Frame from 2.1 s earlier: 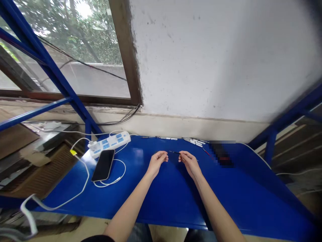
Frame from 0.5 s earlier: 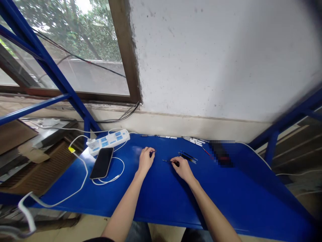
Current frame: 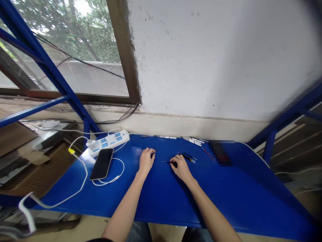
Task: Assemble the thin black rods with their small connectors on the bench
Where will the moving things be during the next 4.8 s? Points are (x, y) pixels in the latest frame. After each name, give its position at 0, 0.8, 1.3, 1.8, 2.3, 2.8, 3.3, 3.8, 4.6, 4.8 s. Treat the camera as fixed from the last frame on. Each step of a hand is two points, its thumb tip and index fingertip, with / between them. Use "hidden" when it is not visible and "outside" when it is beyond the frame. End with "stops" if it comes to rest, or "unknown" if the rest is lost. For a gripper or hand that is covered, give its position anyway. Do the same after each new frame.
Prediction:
thin black rod: hidden hidden (190, 156) (187, 149) (178, 151) (174, 152) (171, 155) (172, 156) (170, 160) (171, 160)
left hand: (153, 154)/(156, 153) (154, 154)/(156, 156) (156, 155)/(158, 157) (163, 154)/(163, 153) (162, 151)/(163, 151) (165, 152)/(164, 151) (166, 154)/(166, 155) (159, 150)/(161, 150) (153, 154)/(156, 155) (153, 154)/(155, 156)
right hand: (172, 163)/(169, 163) (180, 156)/(177, 155) (192, 156)/(191, 156) (189, 151)/(188, 153) (182, 152)/(181, 152) (181, 151)/(179, 151) (176, 155)/(174, 155) (175, 159)/(173, 158) (174, 161)/(172, 161) (173, 163)/(171, 161)

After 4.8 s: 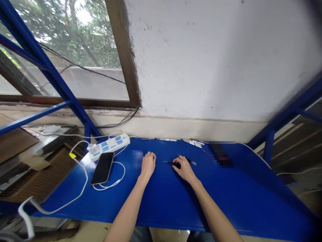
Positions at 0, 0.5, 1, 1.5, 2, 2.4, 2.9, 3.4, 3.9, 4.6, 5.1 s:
thin black rod: hidden hidden hidden (186, 157) (183, 152) (180, 153) (173, 156) (173, 156) (173, 158) (175, 161) (174, 162)
left hand: (154, 157)/(156, 159) (163, 157)/(164, 158) (165, 159)/(166, 159) (165, 158)/(166, 158) (164, 155)/(164, 155) (164, 153)/(164, 154) (167, 156)/(166, 156) (167, 156)/(166, 156) (168, 157)/(167, 158) (159, 156)/(160, 153) (155, 154)/(157, 150)
right hand: (174, 165)/(172, 164) (175, 163)/(173, 163) (188, 159)/(187, 159) (188, 158)/(188, 159) (186, 152)/(185, 153) (185, 152)/(183, 152) (180, 155)/(176, 155) (180, 155)/(176, 155) (176, 159)/(174, 158) (177, 162)/(174, 162) (177, 163)/(173, 163)

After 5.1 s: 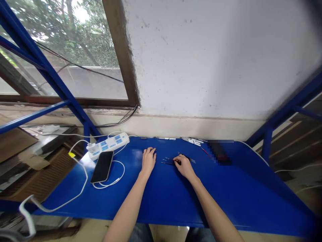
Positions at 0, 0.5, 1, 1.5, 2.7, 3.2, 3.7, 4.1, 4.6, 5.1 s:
thin black rod: hidden hidden hidden (184, 155) (175, 155) (175, 156) (174, 156) (175, 156) (176, 156) (172, 159)
left hand: (154, 153)/(156, 149) (155, 153)/(157, 155) (161, 153)/(163, 154) (163, 154)/(163, 155) (159, 149)/(160, 150) (156, 149)/(159, 148) (150, 142)/(149, 140) (154, 147)/(155, 148) (162, 154)/(163, 154) (162, 153)/(164, 154)
right hand: (176, 161)/(172, 161) (174, 161)/(171, 161) (186, 157)/(186, 155) (186, 156)/(185, 157) (177, 155)/(175, 157) (175, 156)/(174, 158) (175, 156)/(174, 158) (176, 156)/(175, 157) (178, 157)/(176, 159) (175, 160)/(173, 161)

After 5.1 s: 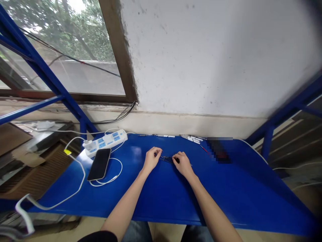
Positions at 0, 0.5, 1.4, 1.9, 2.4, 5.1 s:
left hand: (161, 151)/(163, 151) (161, 151)/(163, 152) (164, 149)/(164, 156) (168, 152)/(166, 151) (166, 151)/(166, 151) unknown
right hand: (174, 158)/(172, 159) (170, 161)/(168, 159) (179, 152)/(179, 154) (175, 153)/(175, 154) (175, 154)/(175, 155) (179, 152)/(178, 152)

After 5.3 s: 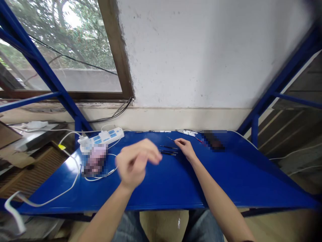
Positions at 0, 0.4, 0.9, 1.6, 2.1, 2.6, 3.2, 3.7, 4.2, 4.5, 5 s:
thin black rod: (174, 140) (169, 143) (169, 145) hidden hidden hidden hidden hidden hidden hidden hidden
left hand: (150, 148)/(154, 144) (165, 143)/(164, 139) (163, 144)/(161, 138) (161, 153)/(163, 152) (160, 152)/(160, 149) (158, 150)/(162, 148) (163, 156)/(164, 146) (159, 152)/(158, 143) (157, 151)/(158, 143) (153, 150)/(156, 142) (151, 150)/(154, 149)
right hand: (175, 141)/(174, 142) (172, 144)/(170, 145) (171, 146)/(170, 148) (170, 147)/(168, 147) (169, 152)/(165, 148) (169, 152)/(166, 146) (165, 157)/(162, 146) (169, 152)/(170, 144) (172, 150)/(172, 142) (173, 150)/(173, 142) (176, 149)/(175, 149)

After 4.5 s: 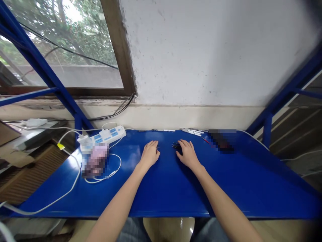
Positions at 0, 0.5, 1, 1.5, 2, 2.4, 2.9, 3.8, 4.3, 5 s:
thin black rod: hidden hidden hidden (176, 142) (175, 140) (172, 141) (171, 145) (172, 152) stops
left hand: (156, 150)/(159, 142) (154, 150)/(157, 150) (156, 150)/(158, 152) (163, 142)/(161, 140) (163, 140)/(162, 141) (165, 142)/(164, 141) (167, 143)/(166, 144) (155, 149)/(157, 148) (158, 148)/(159, 149) (160, 138)/(160, 145)
right hand: (178, 151)/(177, 142) (181, 150)/(180, 149) (180, 150)/(179, 151) (177, 142)/(178, 145) (180, 141)/(179, 139) (180, 140)/(177, 139) (176, 145)/(172, 144) (175, 153)/(172, 152) (182, 150)/(181, 150) (181, 141)/(180, 141)

